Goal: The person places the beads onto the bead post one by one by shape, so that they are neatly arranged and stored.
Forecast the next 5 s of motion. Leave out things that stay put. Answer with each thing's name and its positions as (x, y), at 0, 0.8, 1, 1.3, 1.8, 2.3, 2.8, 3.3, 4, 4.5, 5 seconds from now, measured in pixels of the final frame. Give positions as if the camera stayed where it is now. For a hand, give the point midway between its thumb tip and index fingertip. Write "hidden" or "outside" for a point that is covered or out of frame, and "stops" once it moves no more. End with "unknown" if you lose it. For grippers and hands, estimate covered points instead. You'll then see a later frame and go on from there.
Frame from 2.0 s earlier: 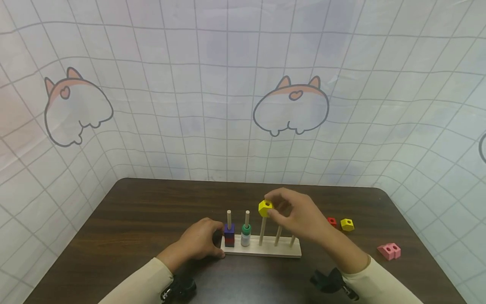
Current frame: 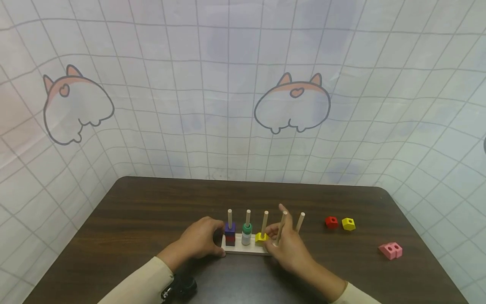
red hexagonal bead: (331, 222) (331, 222) (331, 222) (331, 222) (331, 222) (330, 222) (329, 221) (323, 211) (310, 203) (299, 200) (287, 201)
right hand: (271, 219) (277, 239) (282, 248) (296, 250) (317, 225) (324, 218) (324, 217) (317, 207) (305, 199) (295, 197) (283, 200)

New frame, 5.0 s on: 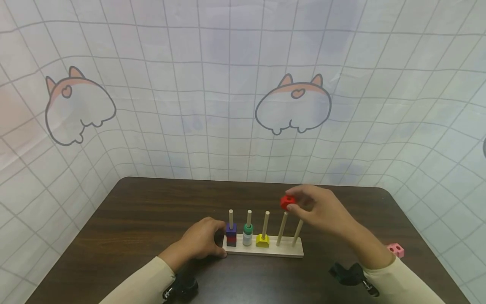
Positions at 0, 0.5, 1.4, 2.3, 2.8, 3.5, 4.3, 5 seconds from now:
red hexagonal bead: (288, 202) (275, 205) (265, 213) (263, 231) (263, 235) stops
right hand: (284, 201) (274, 204) (264, 210) (273, 214) (272, 219) (289, 249) (335, 223) (341, 220)

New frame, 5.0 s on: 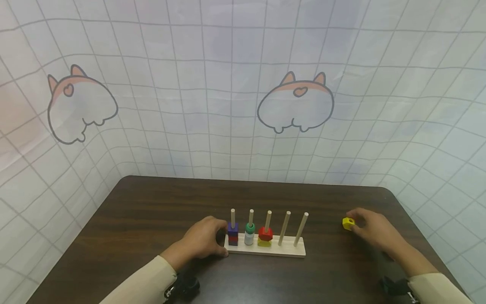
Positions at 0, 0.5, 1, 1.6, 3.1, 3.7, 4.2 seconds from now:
yellow hexagonal bead: (348, 224) (333, 214) (317, 203) (299, 198) (269, 213) (267, 225) (266, 228)
right hand: (343, 219) (330, 206) (315, 198) (297, 196) (269, 204) (274, 208) (276, 214)

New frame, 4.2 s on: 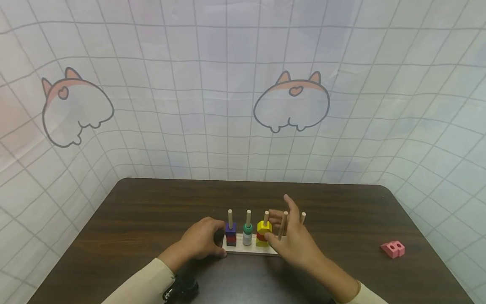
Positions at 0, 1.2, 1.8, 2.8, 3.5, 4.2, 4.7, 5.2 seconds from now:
pink trapezoid bead: (390, 250) (390, 250) (384, 246) (369, 246) (331, 231) (312, 201) (295, 199) (282, 207)
right hand: (273, 213) (318, 244) (375, 240) (362, 243) (329, 228) (312, 201) (294, 200) (282, 208)

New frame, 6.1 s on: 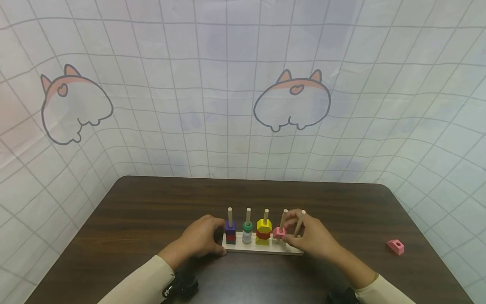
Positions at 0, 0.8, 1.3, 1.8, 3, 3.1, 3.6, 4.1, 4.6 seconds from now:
pink trapezoid bead: (396, 247) (396, 247) hidden hidden (336, 224) (329, 219) (307, 200) (287, 207) (282, 218)
right hand: (282, 225) (293, 228) (344, 223) (374, 229) (330, 222) (323, 218) (302, 201) (284, 206) (278, 212)

